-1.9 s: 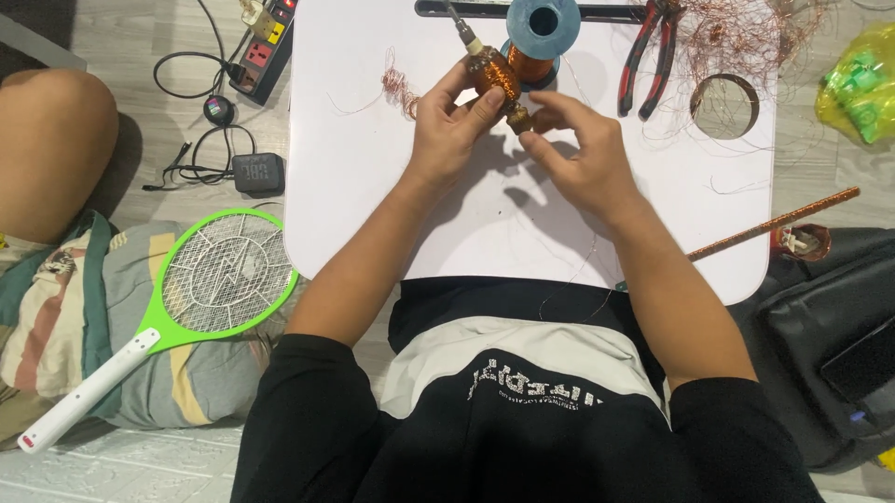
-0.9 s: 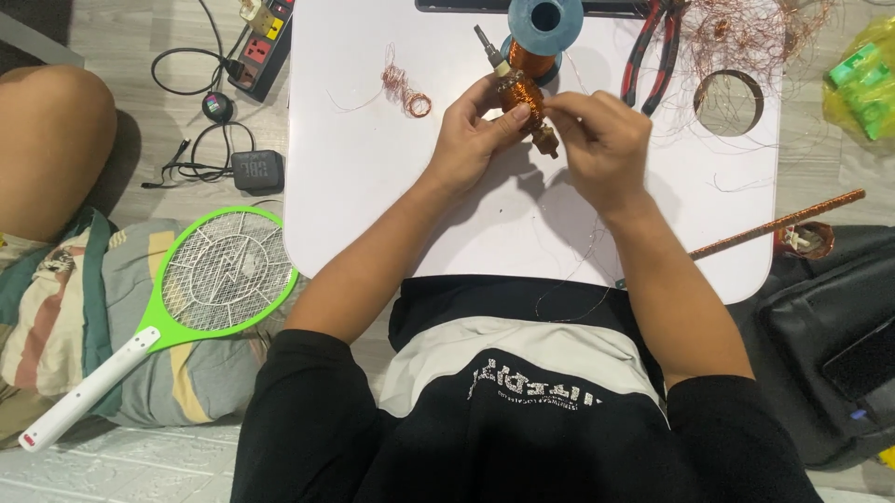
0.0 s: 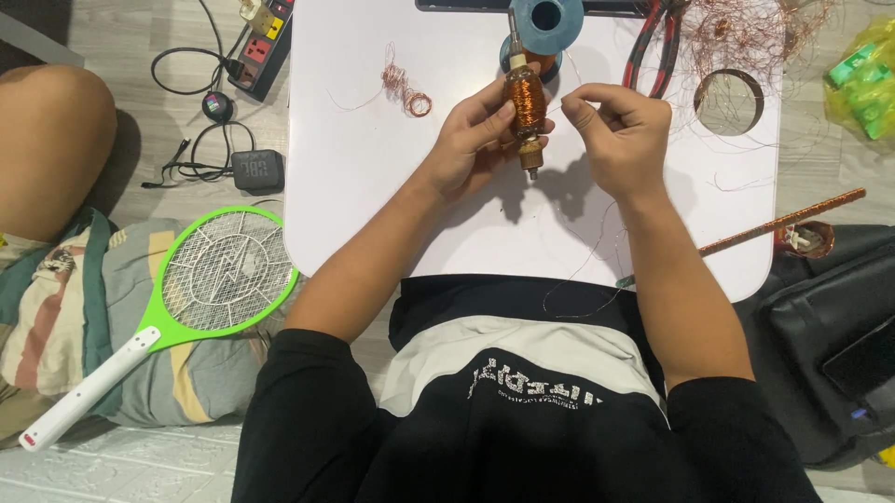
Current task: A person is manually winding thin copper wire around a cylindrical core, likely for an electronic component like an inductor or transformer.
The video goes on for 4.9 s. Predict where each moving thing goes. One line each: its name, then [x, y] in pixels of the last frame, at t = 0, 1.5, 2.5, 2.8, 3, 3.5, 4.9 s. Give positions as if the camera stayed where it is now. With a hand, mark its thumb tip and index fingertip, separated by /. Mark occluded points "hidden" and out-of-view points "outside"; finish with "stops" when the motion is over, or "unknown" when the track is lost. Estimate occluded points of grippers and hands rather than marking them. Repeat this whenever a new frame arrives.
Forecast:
copper-wound motor armature: [526, 99] [492, 107] [491, 104] [486, 103] [488, 105] [493, 112] [505, 118]
thin copper wire strand: [562, 101] [524, 136] [528, 133] [526, 129] [525, 130] [524, 130] [524, 138]
left hand: [513, 111]/[534, 72] [480, 68]/[516, 84] [470, 69]/[517, 87] [478, 70]/[515, 81] [477, 68]/[504, 85] [495, 79]/[518, 95] [503, 78]/[534, 90]
right hand: [566, 102]/[571, 98] [531, 148]/[531, 142] [531, 137]/[525, 141] [530, 137]/[527, 139] [529, 136]/[525, 145] [530, 136]/[529, 143] [513, 145]/[514, 156]

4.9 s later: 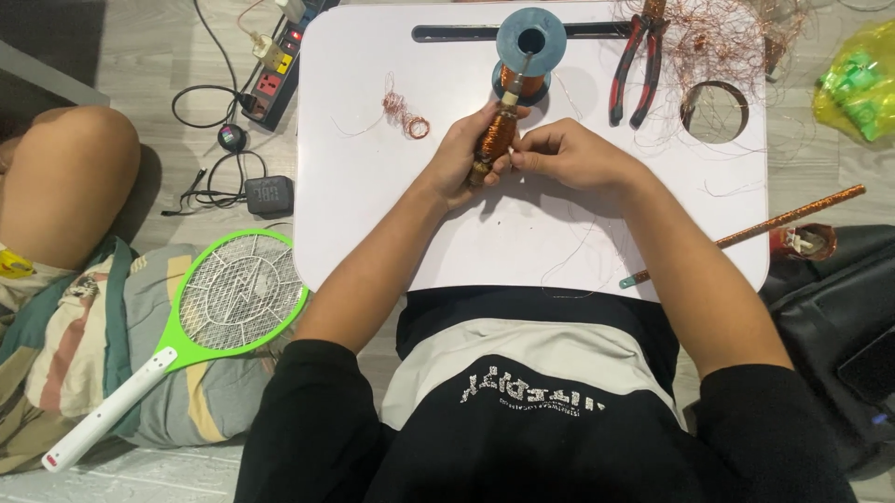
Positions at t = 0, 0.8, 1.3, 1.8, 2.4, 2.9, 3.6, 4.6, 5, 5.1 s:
copper-wound motor armature: [496, 136] [486, 127] [490, 111] [492, 126] stops
thin copper wire strand: [515, 154] [520, 146] [518, 131] [522, 140] stops
left hand: [492, 99]/[524, 108] [500, 108]/[507, 106] [480, 70]/[513, 90] [506, 106]/[503, 108] [479, 91]/[518, 112] [484, 95]/[513, 109] [492, 104]/[506, 114] [489, 102]/[506, 112] [493, 99]/[513, 113] [505, 114]/[512, 113]
right hand: [504, 160]/[506, 171] [520, 146]/[516, 159] [516, 137]/[514, 152] [520, 143]/[519, 157] [524, 149]/[524, 165] [524, 151]/[524, 167] [523, 153]/[523, 168] [527, 150]/[533, 167] stops

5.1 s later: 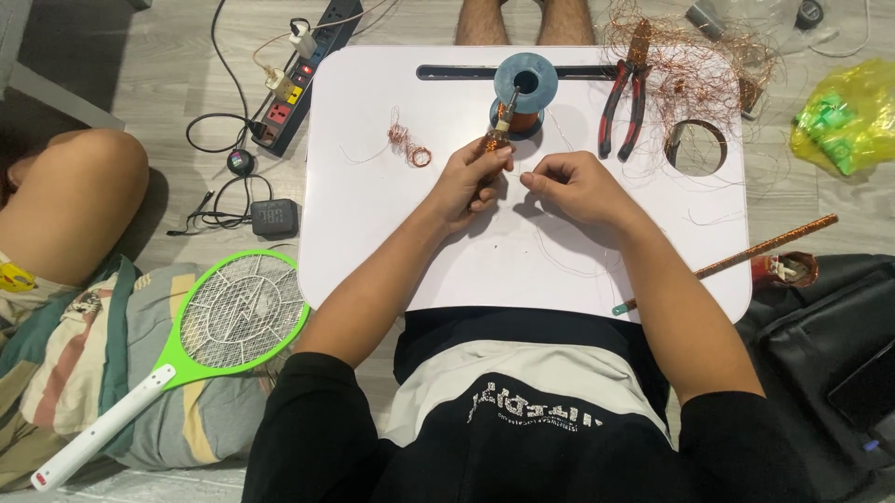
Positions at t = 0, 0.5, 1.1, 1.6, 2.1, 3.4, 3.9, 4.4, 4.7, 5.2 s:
left hand: [504, 145]/[510, 146] [504, 145]/[515, 143] [495, 137]/[504, 138] [488, 131]/[508, 146] [491, 133]/[510, 152] [518, 158]/[513, 142] [514, 148]/[509, 130] stops

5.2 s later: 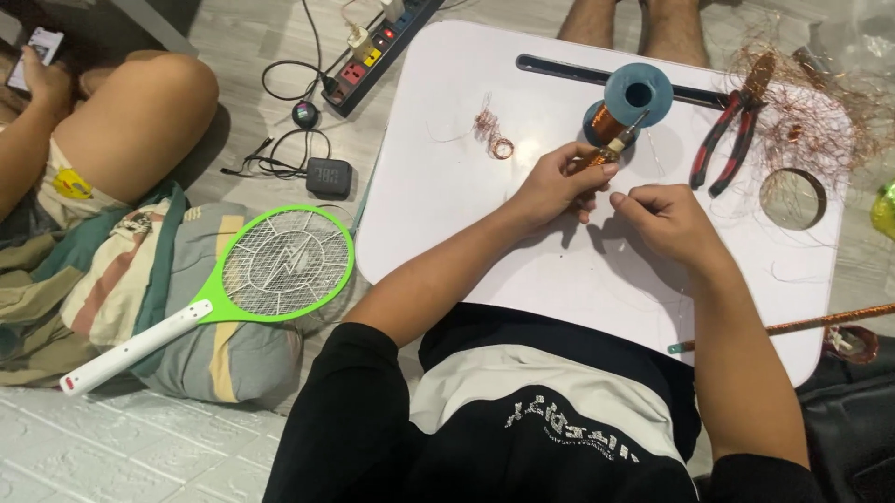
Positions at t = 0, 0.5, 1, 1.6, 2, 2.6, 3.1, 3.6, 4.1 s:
copper-wound motor armature: [592, 168] [576, 162] [591, 162] [618, 170] [612, 165] [605, 164] [605, 163] [595, 159] [594, 150]
thin copper wire strand: [613, 194] [600, 186] [606, 187] [626, 197] [622, 191] [622, 191] [630, 189] [627, 187] [631, 180]
left hand: [612, 170]/[611, 163] [594, 176]/[598, 168] [606, 180]/[609, 159] [643, 179]/[639, 165] [638, 172]/[636, 163] [636, 178]/[624, 162] [633, 185]/[624, 162] [621, 175]/[620, 160] [616, 168]/[619, 148]
right hand: [618, 202]/[625, 230] [605, 192]/[617, 222] [614, 193]/[621, 222] [624, 204]/[636, 233] [618, 195]/[628, 227] [620, 194]/[637, 228] [632, 194]/[623, 204] [634, 194]/[647, 222] [639, 188]/[649, 218]

